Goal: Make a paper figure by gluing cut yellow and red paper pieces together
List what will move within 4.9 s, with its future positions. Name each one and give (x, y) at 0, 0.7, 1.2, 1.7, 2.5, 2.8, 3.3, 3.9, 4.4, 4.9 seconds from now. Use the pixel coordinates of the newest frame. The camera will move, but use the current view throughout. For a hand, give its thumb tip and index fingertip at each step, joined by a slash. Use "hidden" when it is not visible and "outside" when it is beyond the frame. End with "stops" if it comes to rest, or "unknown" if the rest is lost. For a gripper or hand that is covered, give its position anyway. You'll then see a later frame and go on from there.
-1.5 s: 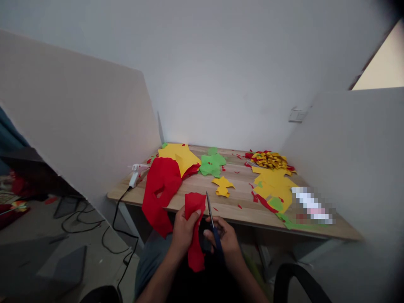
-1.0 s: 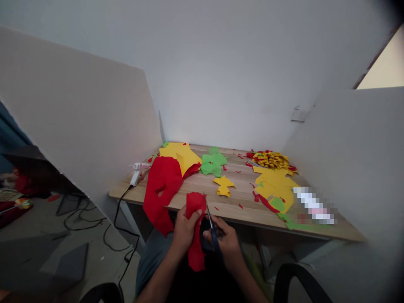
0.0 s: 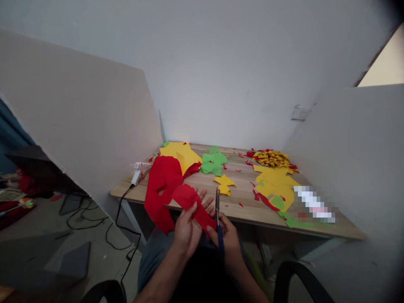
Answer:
small red paper piece: (197, 210) (194, 211) (197, 215) (202, 214) (210, 214) (213, 213) (212, 213) (219, 228) (224, 219) (215, 218)
scissors with dark blue handles: (218, 221) (223, 215) (222, 215) (211, 224) (238, 192) (246, 191) stops
left hand: (197, 200)/(195, 187) (198, 201)/(205, 191) (203, 204)/(207, 198) unknown
right hand: (203, 227)/(209, 217) (213, 219)/(215, 209) (220, 219)/(213, 216) (218, 231)/(201, 228) (238, 200)/(242, 192) (244, 196)/(250, 193) (219, 217)/(216, 206) (219, 217)/(221, 220) (227, 222)/(219, 212) (223, 223)/(215, 214)

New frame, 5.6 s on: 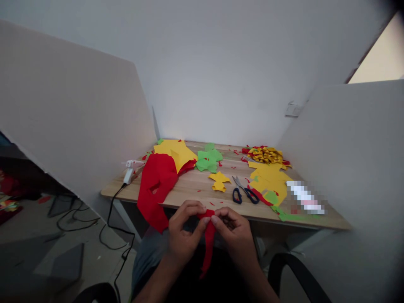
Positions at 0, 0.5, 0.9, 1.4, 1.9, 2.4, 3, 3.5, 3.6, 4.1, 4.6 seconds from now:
small red paper piece: (209, 234) (209, 236) (207, 236) (203, 245) (206, 250) (204, 242) (200, 246) (202, 250) (201, 249) (206, 254) (205, 248)
left hand: (206, 216)/(205, 213) (204, 217)/(205, 220) (205, 214)/(204, 215) (206, 215)/(206, 217) (214, 225)/(214, 216) (210, 216)/(211, 225) (208, 215)/(207, 224) (208, 215)/(207, 223) (208, 215)/(207, 224) (209, 221)/(209, 226) (208, 215)/(207, 225)
right hand: (211, 217)/(212, 220) (210, 218)/(211, 222) (211, 218)/(210, 222) (212, 220)/(209, 215) (215, 220)/(214, 225) (215, 220)/(214, 227) (214, 220)/(213, 229) (212, 223)/(210, 226) (211, 222)/(211, 228) (215, 221)/(213, 231) (211, 223)/(213, 233)

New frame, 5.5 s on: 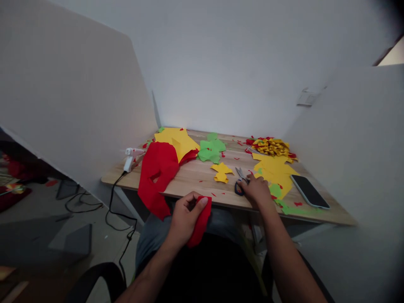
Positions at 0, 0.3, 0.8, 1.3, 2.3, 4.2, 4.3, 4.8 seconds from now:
small red paper piece: (201, 221) (199, 221) (197, 223) (195, 231) (194, 239) hidden (204, 217) (206, 218)
scissors with dark blue handles: (243, 180) (242, 181) (240, 177) (226, 218) (217, 229) (246, 173) (244, 174) (249, 176)
left hand: (208, 198)/(203, 206) (206, 197)/(200, 205) (205, 197)/(199, 206) (204, 200)/(199, 208) (204, 205)/(203, 211) unknown
right hand: (242, 179)/(250, 176) (236, 182)/(245, 179) (243, 182)/(248, 175) (215, 240)/(218, 211) (209, 252)/(209, 225) (247, 175)/(247, 172) (240, 176)/(239, 170) (209, 205)/(210, 191)

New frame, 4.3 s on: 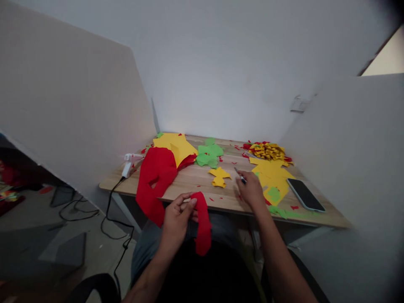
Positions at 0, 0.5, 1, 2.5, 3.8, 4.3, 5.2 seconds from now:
small red paper piece: (203, 222) (205, 222) (209, 226) (221, 210) (202, 215) (203, 222) (205, 217)
left hand: (201, 197)/(198, 195) (201, 200)/(198, 192) (202, 202)/(196, 196) (204, 215)/(209, 197) (204, 206)/(198, 215) (201, 208)/(201, 196) (199, 203)/(196, 195)
right hand: (239, 181)/(238, 175) (208, 210)/(209, 196) (208, 214)/(212, 197) (230, 196)/(231, 197) (208, 216)/(208, 202) (212, 213)/(209, 201) (212, 207)/(213, 215)

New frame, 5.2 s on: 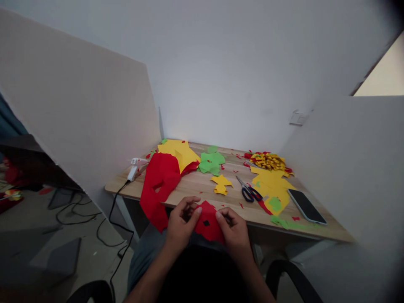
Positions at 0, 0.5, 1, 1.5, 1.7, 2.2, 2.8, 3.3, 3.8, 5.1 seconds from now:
small red paper piece: (208, 222) (208, 216) (204, 213) (199, 211) (196, 216) (194, 200) (199, 204) (211, 204) (207, 205) (208, 212)
scissors with dark blue handles: (247, 189) (247, 189) (247, 189) (243, 186) (243, 184) (220, 211) (215, 209) (228, 211) (224, 215) (222, 216)
left hand: (202, 207)/(199, 200) (200, 201)/(204, 200) (203, 203)/(208, 195) (194, 199)/(199, 193) (194, 201)/(197, 194) (190, 187)/(192, 179) (196, 190)/(199, 180) (208, 191)/(208, 180) (205, 192)/(206, 182) (208, 199)/(211, 192)
right hand: (215, 212)/(215, 221) (213, 208)/(214, 215) (229, 193)/(228, 195) (248, 190)/(246, 185) (248, 186)/(248, 181) (209, 224)/(218, 202) (221, 224)/(219, 205) (232, 226)/(229, 207) (227, 226)/(225, 210) (228, 229)/(222, 211)

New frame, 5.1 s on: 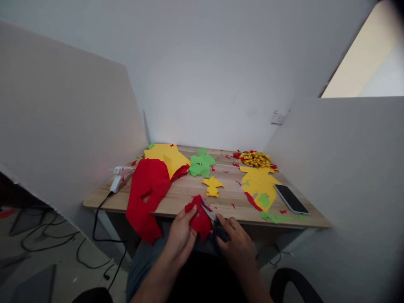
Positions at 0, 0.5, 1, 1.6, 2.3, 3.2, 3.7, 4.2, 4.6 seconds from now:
small red paper piece: (201, 218) (201, 218) (204, 222) (201, 217) (202, 223) (208, 225) (203, 228) (203, 233) (205, 239)
scissors with dark blue handles: (215, 221) (214, 221) (216, 222) (237, 201) (232, 222) (225, 230) (226, 232) stops
left hand: (200, 205)/(203, 197) (202, 204)/(204, 199) (206, 208)/(208, 201) (196, 204)/(198, 194) (203, 207)/(208, 200) (205, 210)/(211, 200) (205, 211)/(211, 203) (206, 215)/(214, 207) (210, 220)/(218, 214)
right hand: (222, 232)/(215, 215) (217, 232)/(215, 218) (218, 231)/(214, 216) (237, 205)/(238, 200) (228, 226)/(232, 211) (223, 234)/(219, 218) (225, 236)/(218, 224) (223, 244)/(220, 227) (227, 243)/(221, 230)

